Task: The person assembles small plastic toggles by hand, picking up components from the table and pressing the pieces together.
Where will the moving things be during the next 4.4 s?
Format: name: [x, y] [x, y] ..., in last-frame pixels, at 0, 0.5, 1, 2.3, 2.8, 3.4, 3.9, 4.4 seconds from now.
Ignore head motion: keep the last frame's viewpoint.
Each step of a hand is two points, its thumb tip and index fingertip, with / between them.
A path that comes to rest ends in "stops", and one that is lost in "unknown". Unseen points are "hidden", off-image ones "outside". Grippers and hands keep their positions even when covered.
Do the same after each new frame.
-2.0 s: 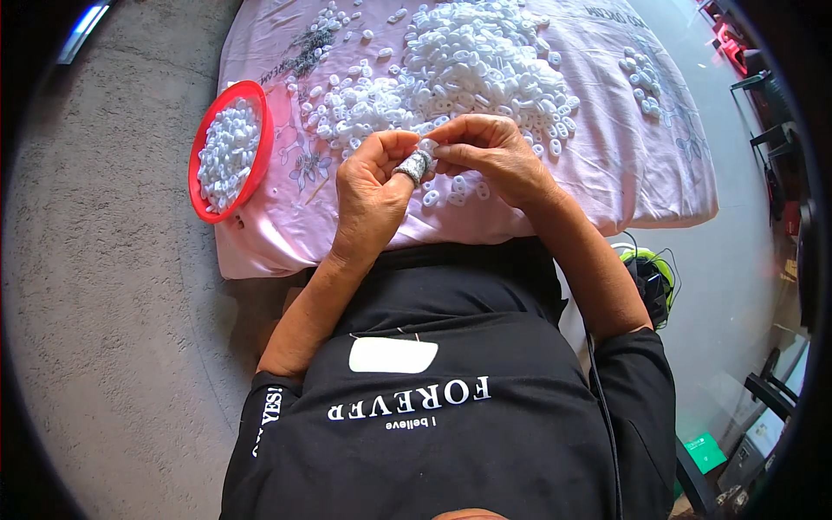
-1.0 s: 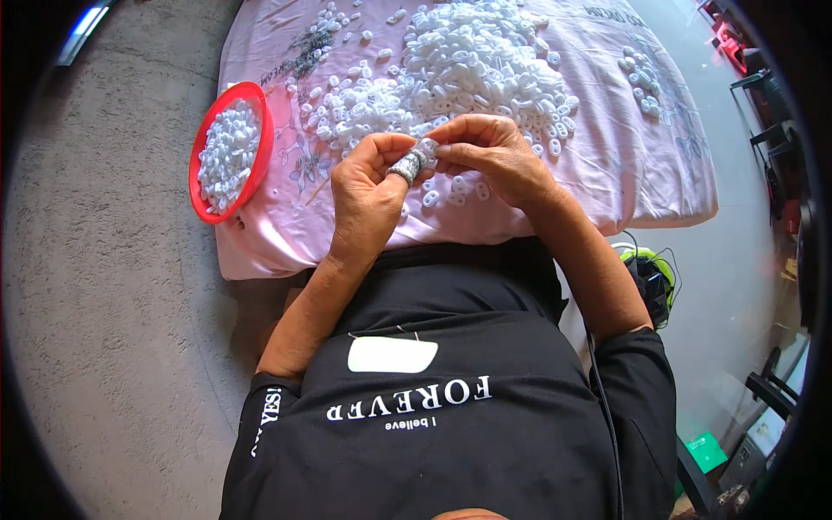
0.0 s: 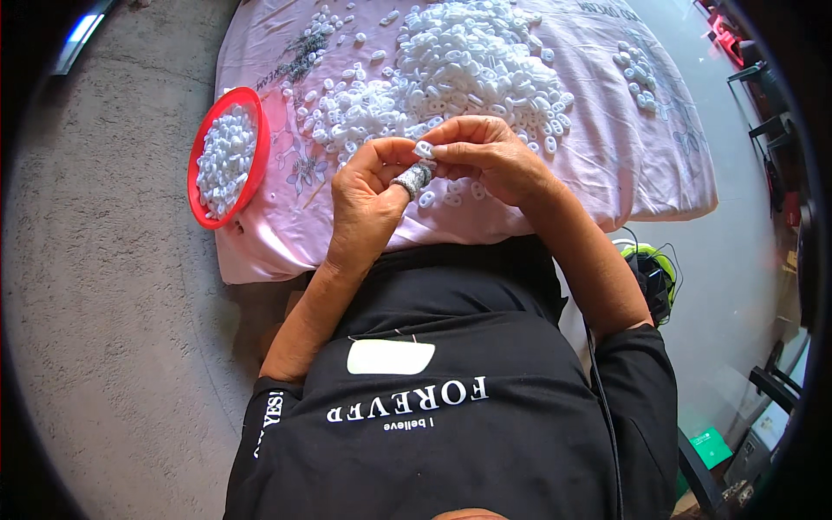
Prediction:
wooden toothpick: [316, 196] [316, 196] [316, 196] hidden hidden hidden [427, 162] [428, 156]
left hand: [413, 177]/[414, 146] [411, 180]/[415, 159] [400, 186]/[411, 167] [367, 188]/[379, 167] [393, 180]/[404, 163] [394, 178]/[407, 159] [391, 181]/[414, 163] [398, 176]/[415, 156]

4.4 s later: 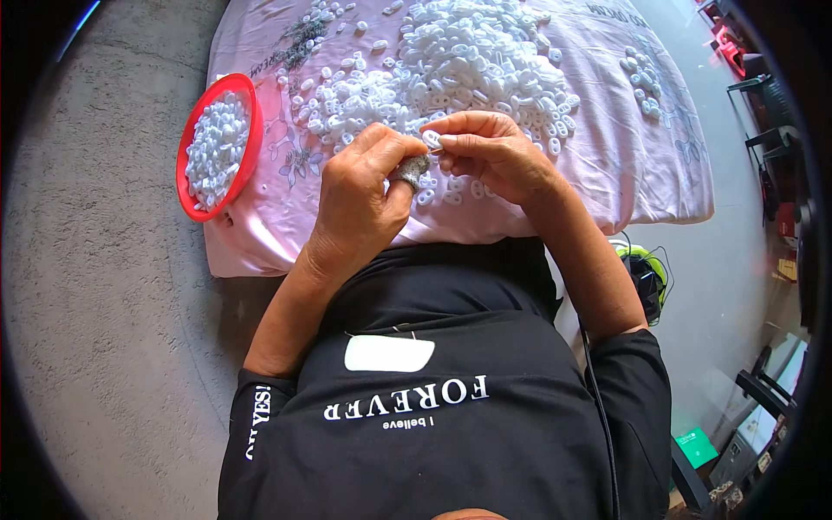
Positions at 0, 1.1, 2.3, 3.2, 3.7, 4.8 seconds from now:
white oval plastic toggle: [432, 139] [430, 138] [438, 126] [436, 136] [437, 135] [406, 126]
wooden toothpick: [434, 153] hidden [304, 201] hidden hidden hidden
left hand: [399, 172]/[419, 152] [420, 169]/[434, 150] [289, 220]/[298, 202] [313, 205]/[328, 188] stops
right hand: [447, 139]/[428, 130] [441, 144]/[429, 131] [449, 130]/[432, 117] [445, 138]/[429, 128] [447, 137]/[432, 127] [412, 124]/[401, 121]

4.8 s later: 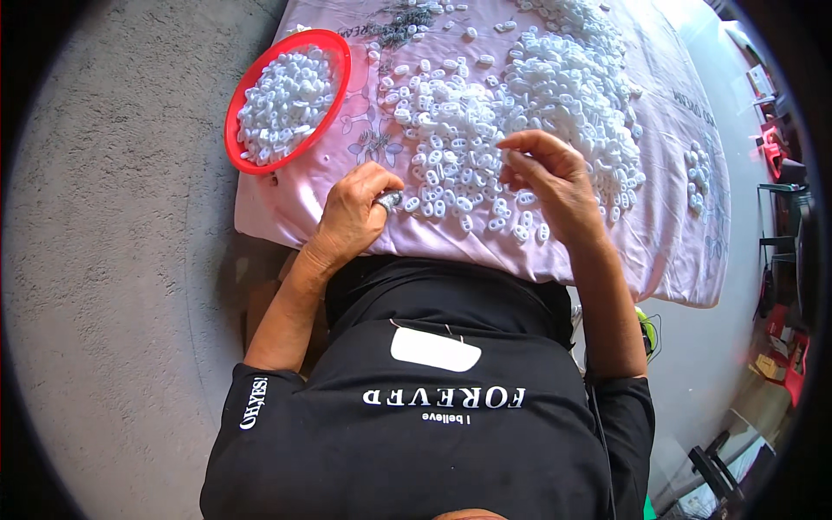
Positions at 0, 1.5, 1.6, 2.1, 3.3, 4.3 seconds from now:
white oval plastic toggle: [504, 155] [441, 162] [446, 153] [447, 145] [441, 152] [453, 137]
left hand: [377, 196]/[392, 186] [402, 172]/[418, 155] [409, 173]/[427, 144] [429, 161]/[432, 138] [425, 171]/[430, 143] [411, 158]/[429, 135]
right hand: [511, 155]/[500, 147] [459, 167]/[453, 161] [457, 155]/[451, 153] [460, 144]/[448, 148] [452, 151]/[442, 156] [466, 135]/[454, 138]

